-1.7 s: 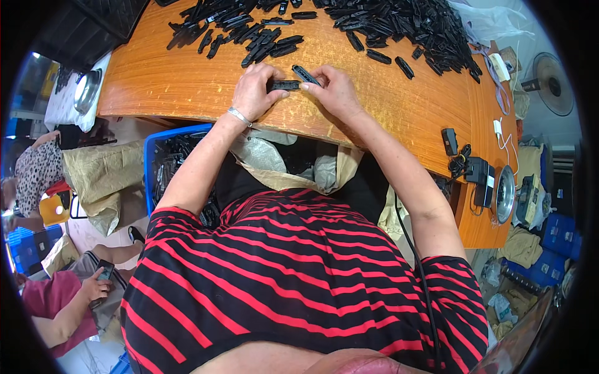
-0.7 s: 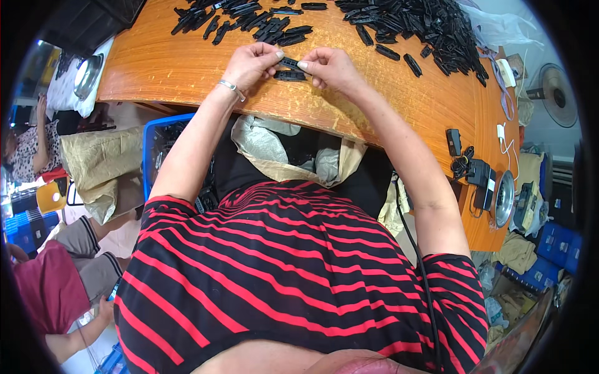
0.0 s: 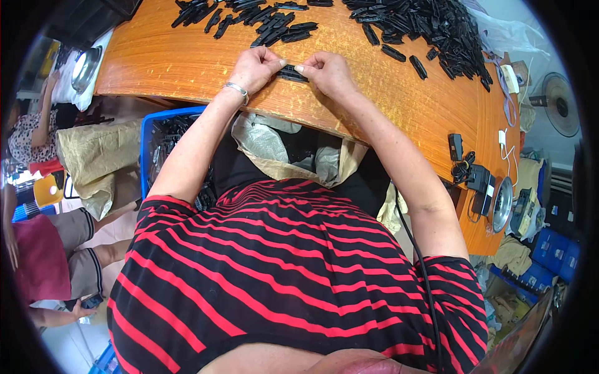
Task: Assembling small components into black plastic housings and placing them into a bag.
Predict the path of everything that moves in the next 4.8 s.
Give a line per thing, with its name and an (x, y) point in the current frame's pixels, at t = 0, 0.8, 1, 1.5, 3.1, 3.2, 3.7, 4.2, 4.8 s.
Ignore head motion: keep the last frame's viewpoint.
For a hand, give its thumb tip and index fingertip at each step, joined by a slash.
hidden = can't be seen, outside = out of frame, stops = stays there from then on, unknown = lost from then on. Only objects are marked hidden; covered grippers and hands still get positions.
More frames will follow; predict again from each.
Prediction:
slim black plastic insert: (291, 69) (294, 72) (291, 74) (295, 86) hidden hidden hidden hidden hidden
black plastic housing: hidden hidden hidden (393, 54) (364, 55) (340, 60) (291, 72) stops
black plastic housing: hidden hidden hidden hidden (261, 45) (262, 47) (270, 57) (270, 53) (270, 49)
left hand: (285, 62)/(275, 65) (287, 67)/(279, 61) (294, 77)/(290, 73) (297, 93)/(294, 76) (260, 49)/(257, 40) (260, 50)/(256, 44) (273, 67)/(260, 59) (272, 46)/(263, 40) (253, 35)/(250, 31)
right hand: (297, 68)/(305, 69) (300, 72)/(306, 71) (303, 75)/(310, 68) (307, 91)/(311, 76) (367, 61)/(374, 55) (345, 66)/(351, 59) (298, 77)/(302, 64) (312, 84)/(312, 76) (313, 82)/(312, 78)

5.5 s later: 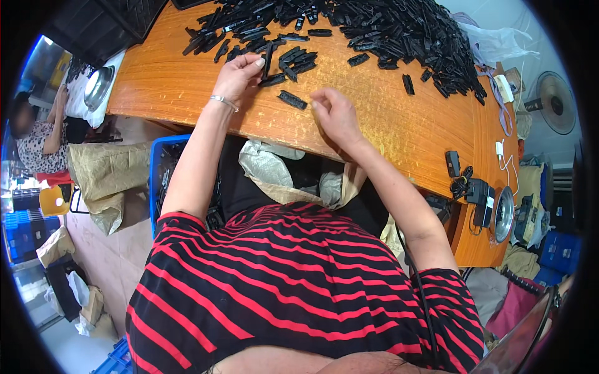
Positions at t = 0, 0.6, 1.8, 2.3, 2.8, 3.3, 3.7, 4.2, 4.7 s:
black plastic housing: (272, 80) (272, 80) (272, 80) (272, 80) (268, 75) (271, 108) stops
slim black plastic insert: (267, 61) (293, 84) (292, 100) hidden hidden hidden hidden hidden hidden
slim black plastic insert: hidden hidden hidden (231, 57) (234, 60) (257, 92) (270, 99) (270, 102) (274, 105)
left hand: (261, 60)/(262, 59) (282, 79)/(283, 71) (286, 94)/(271, 90) (232, 76)/(224, 74) (233, 62)/(227, 57) (249, 86)/(255, 84) (261, 87)/(259, 91) (267, 93)/(260, 95) (266, 98)/(256, 98)
right hand: (314, 101)/(314, 95) (302, 86)/(306, 89) (303, 100)/(306, 105) (300, 167)/(305, 158) (272, 86)/(272, 81) (276, 89)/(275, 77) (277, 97)/(283, 102) (275, 102)/(286, 106) (278, 106)/(288, 108)

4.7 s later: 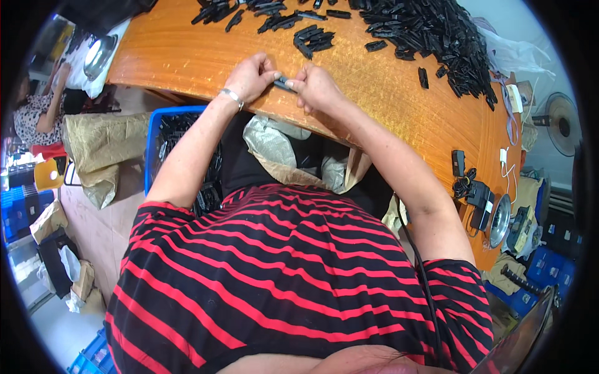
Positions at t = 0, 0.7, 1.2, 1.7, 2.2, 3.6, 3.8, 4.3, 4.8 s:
black plastic housing: hidden (300, 51) (288, 61) (289, 74) (289, 72) (294, 130) (298, 157) hidden hidden
slim black plastic insert: hidden hidden (280, 35) (280, 41) (292, 56) (294, 126) (298, 154) hidden hidden
black plastic housing: hidden hidden hidden hidden hidden (317, 47) (317, 47) (316, 47) (294, 70)
slim black plastic insert: hidden hidden hidden (265, 26) (265, 26) (265, 26) (264, 26) (262, 36) (275, 49)
left hand: (277, 73)/(267, 73) (271, 30)/(267, 22) (268, 37)/(267, 31) (270, 47)/(264, 43) (282, 52)/(277, 47) (283, 82)/(276, 81) (267, 41)/(261, 33) (257, 39)/(251, 32) (267, 54)/(270, 49)
right hand: (289, 83)/(299, 86) (305, 99)/(310, 97) (300, 67)/(306, 65) (300, 69)/(308, 61) (305, 54)/(307, 58) (308, 126)/(313, 121) (307, 159)/(312, 150) (316, 52)/(316, 49) (301, 67)/(299, 67)

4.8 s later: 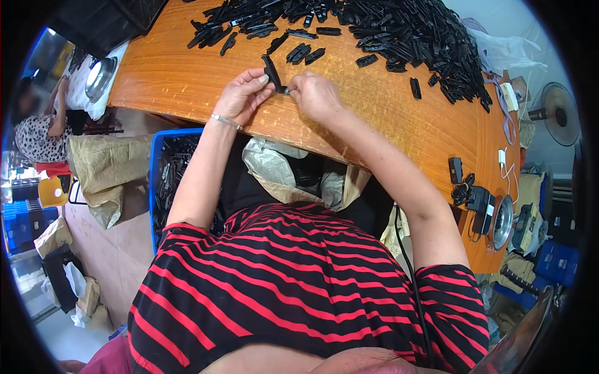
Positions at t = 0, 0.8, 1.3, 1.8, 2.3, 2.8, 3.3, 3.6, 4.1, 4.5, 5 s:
black plastic housing: (291, 91) (293, 97) (289, 97) (295, 105) hidden hidden hidden hidden hidden hidden hidden
slim black plastic insert: (271, 72) (293, 89) (289, 92) (295, 101) hidden hidden hidden hidden hidden hidden hidden
black plastic housing: (314, 56) (314, 56) (314, 56) (314, 56) (314, 56) (317, 60) (308, 76) (299, 92) stops
slim black plastic insert: (277, 43) (277, 43) (277, 43) (277, 43) (277, 43) (285, 45) (285, 75) (290, 71) (302, 81) (299, 85) (297, 89)
left hand: (264, 77)/(267, 71) (284, 83)/(281, 82) (282, 84)/(278, 86) (283, 94)/(276, 96) (273, 53)/(268, 48) (280, 51)/(274, 43) (280, 77)/(279, 73) (288, 78)/(286, 76) (290, 66)/(286, 65) (291, 75)/(285, 76) (288, 80)/(280, 83)
right hand: (298, 87)/(296, 87) (300, 87)/(308, 92) (295, 89)/(307, 96) (301, 102)/(313, 104) (304, 164)/(310, 158) (322, 61)/(319, 54) (318, 75)/(315, 72) (302, 80)/(300, 70) (313, 81)/(310, 83) (308, 84)/(313, 88) (305, 87)/(314, 90)

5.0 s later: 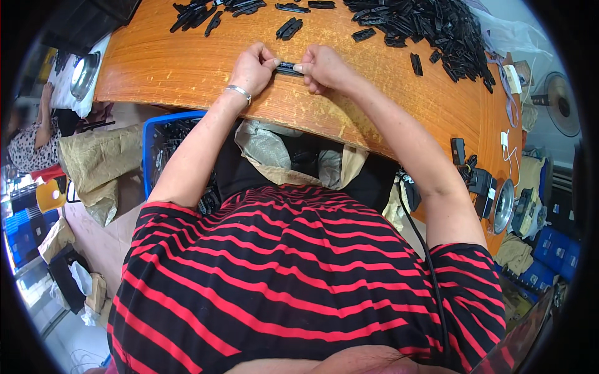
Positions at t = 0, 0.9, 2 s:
slim black plastic insert: (292, 7) (296, 8) (277, 52)
left hand: (279, 57)/(270, 60) (275, 19)/(275, 7) (276, 45)/(277, 44)
right hand: (296, 64)/(306, 66) (296, 119)/(299, 114) (297, 60)/(302, 48)

